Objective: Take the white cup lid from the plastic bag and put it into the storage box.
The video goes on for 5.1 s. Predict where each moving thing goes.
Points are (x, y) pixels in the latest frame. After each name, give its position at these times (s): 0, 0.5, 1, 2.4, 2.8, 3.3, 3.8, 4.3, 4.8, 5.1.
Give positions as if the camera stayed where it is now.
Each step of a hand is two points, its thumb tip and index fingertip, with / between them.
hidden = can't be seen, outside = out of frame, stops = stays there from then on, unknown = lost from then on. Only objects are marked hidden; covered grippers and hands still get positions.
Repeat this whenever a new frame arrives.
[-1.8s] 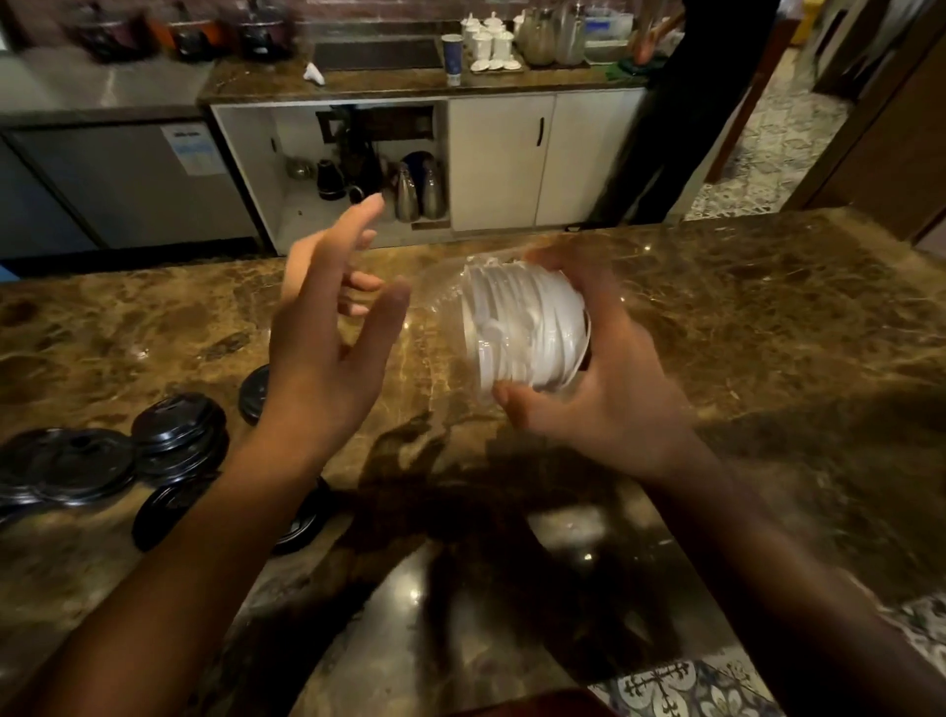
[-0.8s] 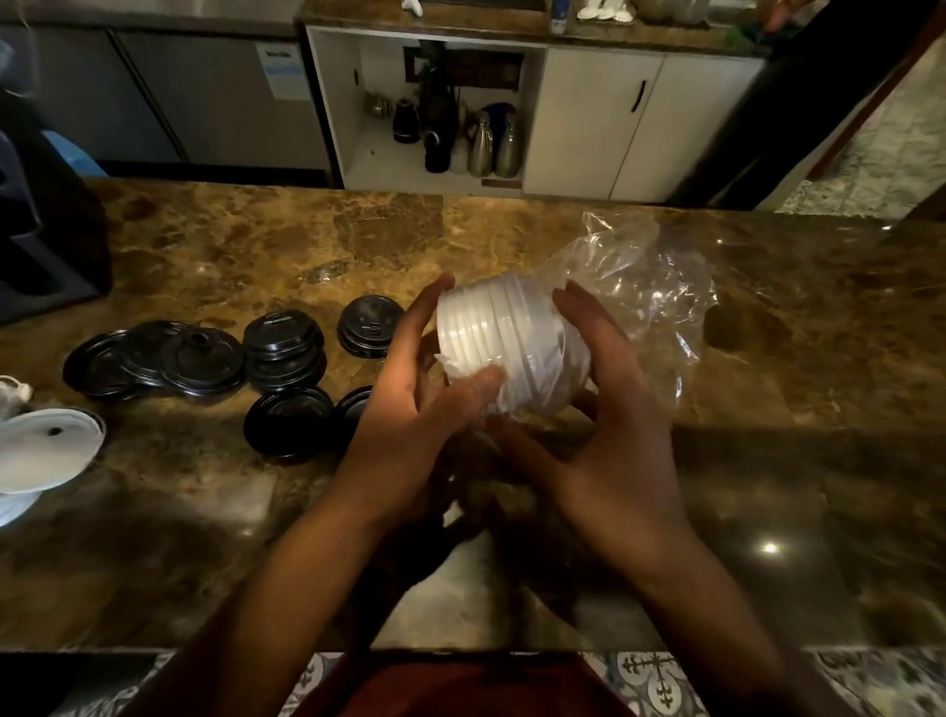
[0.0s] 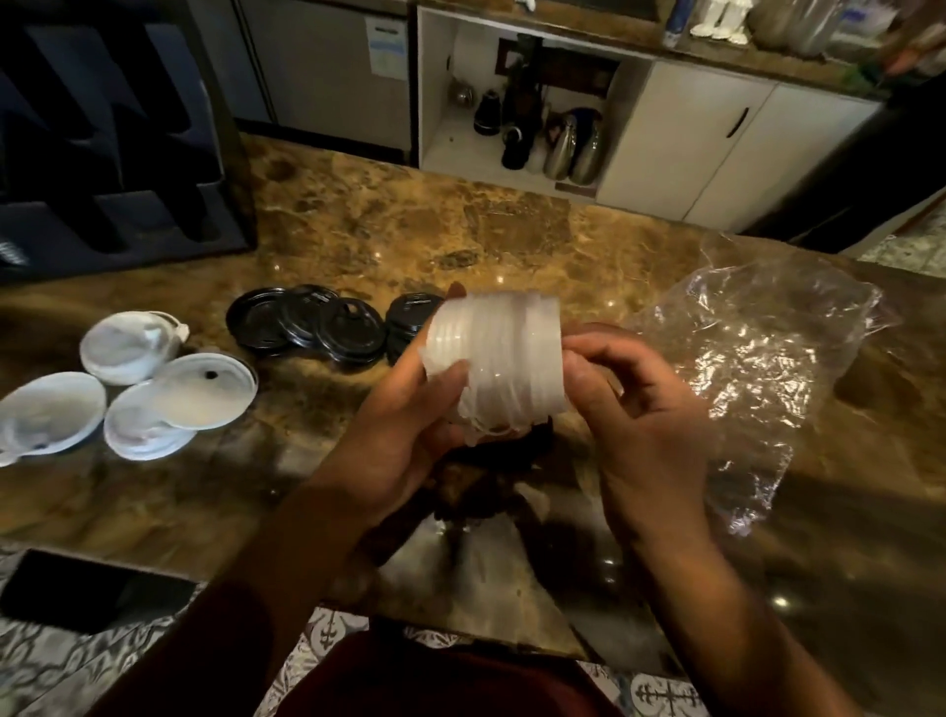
stack of white cup lids: (497, 361) (405, 353) (341, 351) outside outside outside outside outside outside outside
left hand: (487, 368)/(469, 312) (355, 332)/(335, 255) (310, 354)/(283, 275) outside outside outside outside outside outside outside
right hand: (568, 356)/(568, 341) (431, 352)/(465, 270) (384, 348)/(401, 280) outside outside outside outside outside outside outside

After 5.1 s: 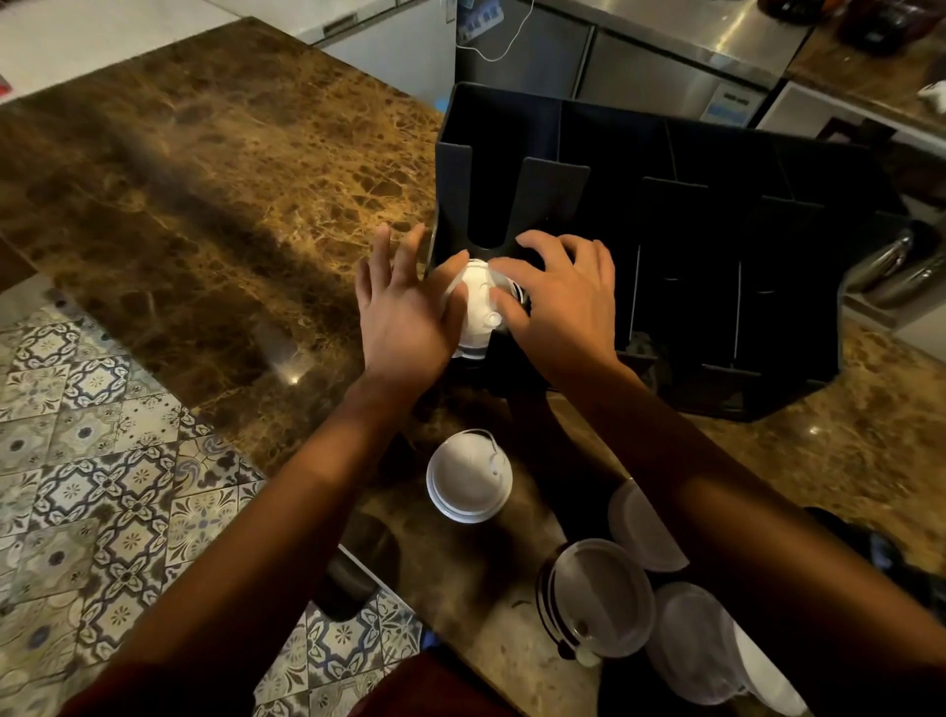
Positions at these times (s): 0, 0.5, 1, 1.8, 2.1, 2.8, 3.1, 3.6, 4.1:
white cup lid: (470, 476) (470, 476) (470, 476) (470, 476) (483, 481) (532, 522) (631, 567) (715, 646) (671, 607)
white cup lid: (602, 597) (602, 597) (602, 597) (602, 597) (602, 597) (603, 567) (667, 550) (694, 592) (646, 559)
left hand: (459, 287)/(457, 259) (454, 290)/(452, 273) (463, 299)/(456, 265) (454, 443)/(443, 400) (501, 499)/(465, 423) (554, 553)/(501, 460) (635, 611)/(573, 486) (717, 681)/(677, 563) (675, 643)/(631, 513)
right hand: (503, 290)/(500, 272) (507, 278)/(497, 283) (498, 297)/(492, 272) (579, 432)/(578, 387) (591, 590)/(588, 527) (621, 612)/(601, 571) (717, 536)/(681, 537) (712, 600)/(679, 580) (662, 594)/(632, 573)

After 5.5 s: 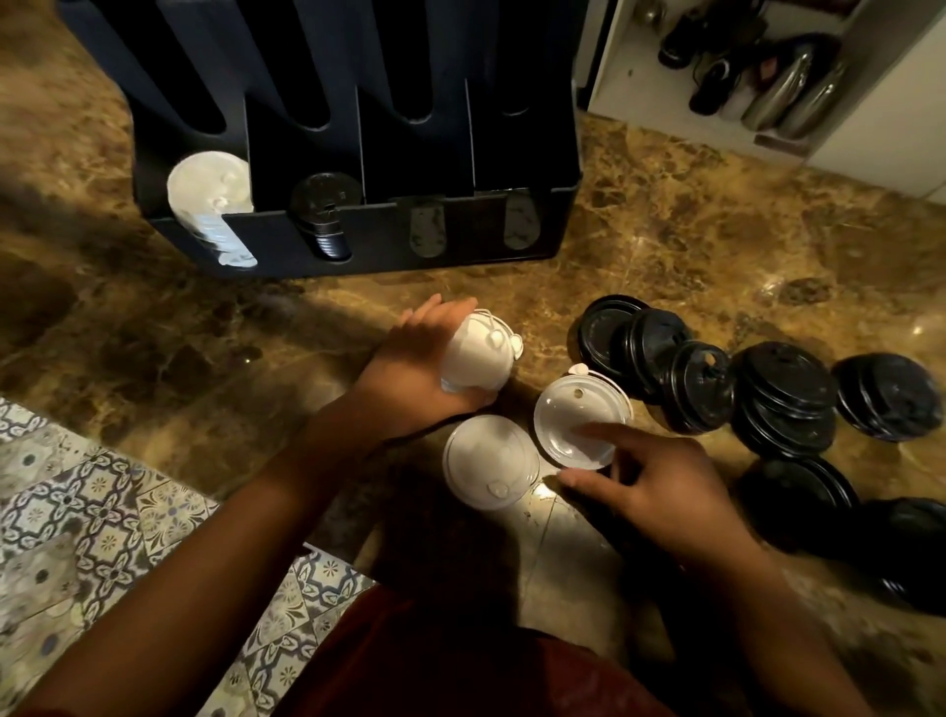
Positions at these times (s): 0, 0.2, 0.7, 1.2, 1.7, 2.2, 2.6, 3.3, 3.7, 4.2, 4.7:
white cup lid: (477, 352) (472, 355) (462, 388) (462, 388) (462, 388) hidden hidden hidden hidden hidden hidden
white cup lid: (581, 418) (583, 420) (567, 375) (502, 346) (476, 328) (460, 341) (464, 350) (462, 351) (462, 361) stops
white cup lid: (491, 461) (491, 461) (491, 461) (491, 461) (491, 461) (491, 461) (491, 461) (491, 461) (490, 460) (479, 454) (470, 405)
left hand: (493, 404)/(470, 300) (490, 380)/(451, 286) (507, 386)/(512, 340) (481, 358)/(480, 347) (415, 318)/(435, 357) (427, 329)/(425, 310) (445, 348)/(436, 342) (427, 344)/(413, 316) (478, 487)/(453, 426) (461, 455)/(451, 418) (464, 412)/(457, 366)
right hand: (557, 479)/(564, 430) (566, 492)/(565, 439) (583, 397)/(579, 390) (568, 356)/(580, 298) (473, 374)/(504, 289) (478, 384)/(486, 308) (491, 387)/(496, 314) (500, 375)/(530, 292) (505, 539)/(518, 414) (468, 498)/(489, 418) (447, 442)/(493, 370)

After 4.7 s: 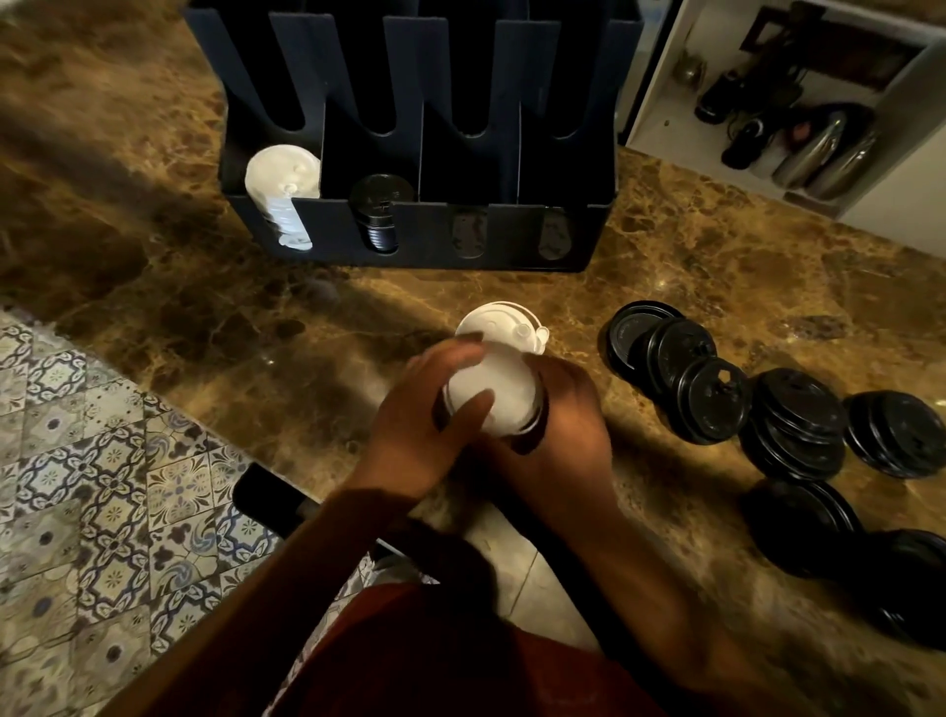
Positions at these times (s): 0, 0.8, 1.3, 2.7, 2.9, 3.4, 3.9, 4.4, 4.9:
white cup lid: (500, 331) (500, 331) (487, 355) (521, 372) (522, 380) (540, 370) (416, 339) (196, 131) (190, 114)
white cup lid: (492, 390) (496, 342) (486, 346) (509, 353) (508, 362) (525, 349) (428, 327) (229, 127) (226, 117)
left hand: (488, 390)/(486, 349) (504, 342)/(488, 300) (481, 334)/(477, 293) (481, 308)/(483, 319) (501, 306)/(487, 334) (509, 324)/(489, 259) (398, 328)/(405, 279) (204, 145)/(205, 89) (213, 133)/(198, 82)
right hand: (469, 420)/(518, 359) (472, 381)/(524, 335) (508, 332)/(510, 320) (552, 335)/(535, 315) (555, 338)/(530, 326) (548, 333)/(563, 288) (458, 305)/(449, 270) (263, 114)/(245, 69) (264, 112)/(264, 72)

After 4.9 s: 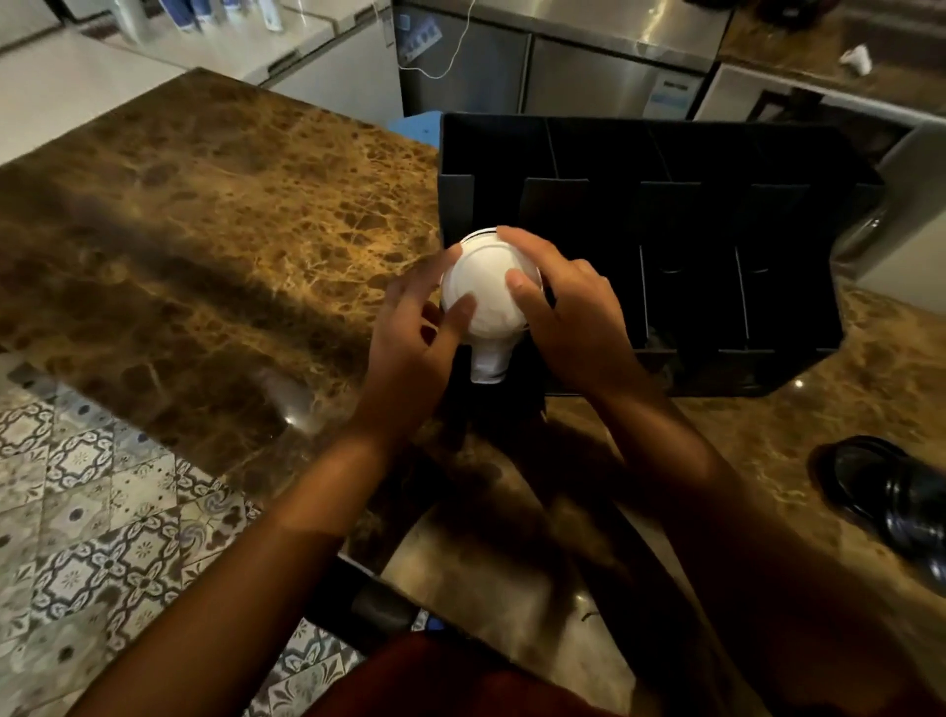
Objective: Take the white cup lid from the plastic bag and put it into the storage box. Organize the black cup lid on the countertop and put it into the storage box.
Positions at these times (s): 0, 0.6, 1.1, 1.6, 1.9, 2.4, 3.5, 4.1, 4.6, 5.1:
white cup lid: (491, 297) (494, 316) (486, 314) (489, 308) (490, 307) (492, 308) (527, 319) hidden hidden hidden
white cup lid: (491, 284) (494, 303) (487, 293) (489, 286) stops
black cup lid: (853, 473) (853, 473) (853, 473) (853, 473) (853, 473) (853, 473) (853, 473) (853, 473) (853, 473) (863, 495)
black cup lid: (909, 500) (909, 500) (909, 500) (909, 500) (909, 500) (909, 500) (909, 500) (909, 500) (931, 506) (920, 517)
left hand: (466, 296)/(452, 246) (469, 307)/(465, 291) (462, 285)/(464, 271) (475, 283)/(465, 262) (479, 305)/(459, 272) (478, 308)/(455, 271) (498, 359)/(515, 323) (900, 542)/(881, 489) (845, 483)/(808, 424) (853, 502)/(845, 487)
right hand: (516, 273)/(507, 230) (508, 292)/(507, 262) (510, 284)/(504, 259) (499, 295)/(510, 260) (499, 299)/(511, 280) (489, 319)/(520, 268) (743, 355)/(732, 328) outside outside (899, 554)/(925, 470)

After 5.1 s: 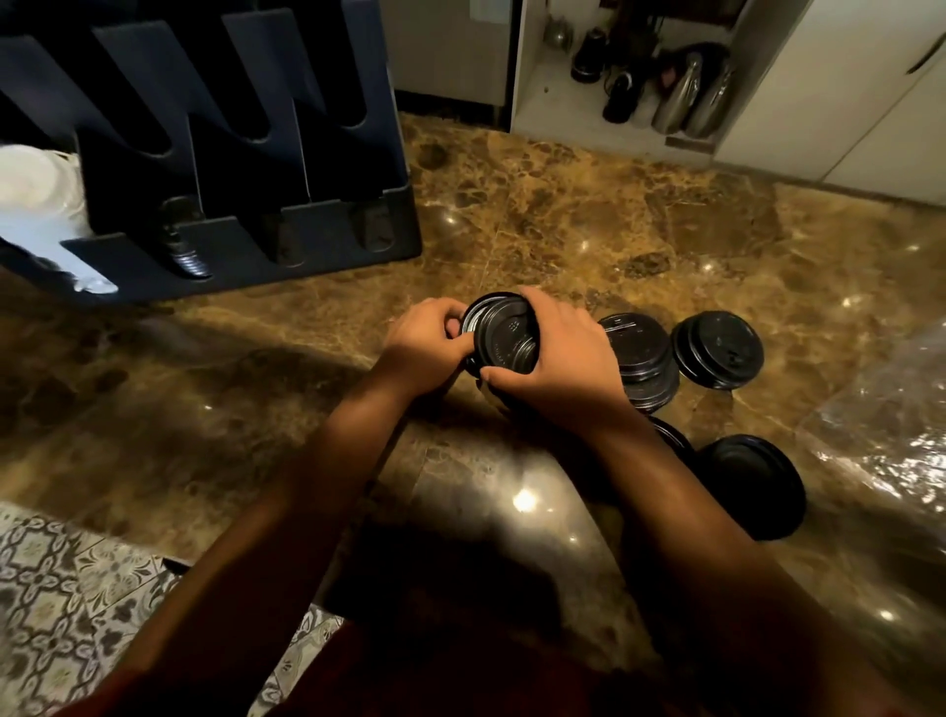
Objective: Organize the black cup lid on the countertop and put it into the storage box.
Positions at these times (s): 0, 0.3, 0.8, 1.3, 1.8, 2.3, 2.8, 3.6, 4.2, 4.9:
black cup lid: (482, 327) (474, 345) (409, 307) (441, 329) (487, 345) (490, 368) (488, 355) (489, 354) (489, 354) hidden
black cup lid: (511, 334) (527, 331) (517, 357) (494, 365) (494, 386) (494, 386) (494, 386) (494, 386) (494, 386) hidden
black cup lid: (535, 362) (535, 362) (535, 362) (535, 362) (535, 362) (535, 362) (535, 362) (559, 437) (557, 440) (539, 399)
black cup lid: (751, 485) (751, 485) (751, 485) (751, 485) (751, 485) (751, 485) (751, 485) (736, 460) (742, 468) (624, 416)
left hand: (471, 335)/(473, 324) (463, 327)/(463, 302) (379, 299)/(378, 276) (417, 319)/(405, 306) (476, 367)/(480, 321) (496, 410)/(493, 338) (498, 393)/(460, 332) (579, 494)/(598, 421) (570, 487)/(583, 420) (573, 444)/(541, 352)
right hand: (483, 369)/(522, 290) (492, 364)/(539, 287) (488, 397)/(526, 310) (457, 397)/(506, 293) (532, 404)/(557, 328) (499, 397)/(539, 327) (514, 382)/(534, 324) (704, 460)/(742, 416) (712, 503)/(763, 449) (635, 429)/(613, 395)

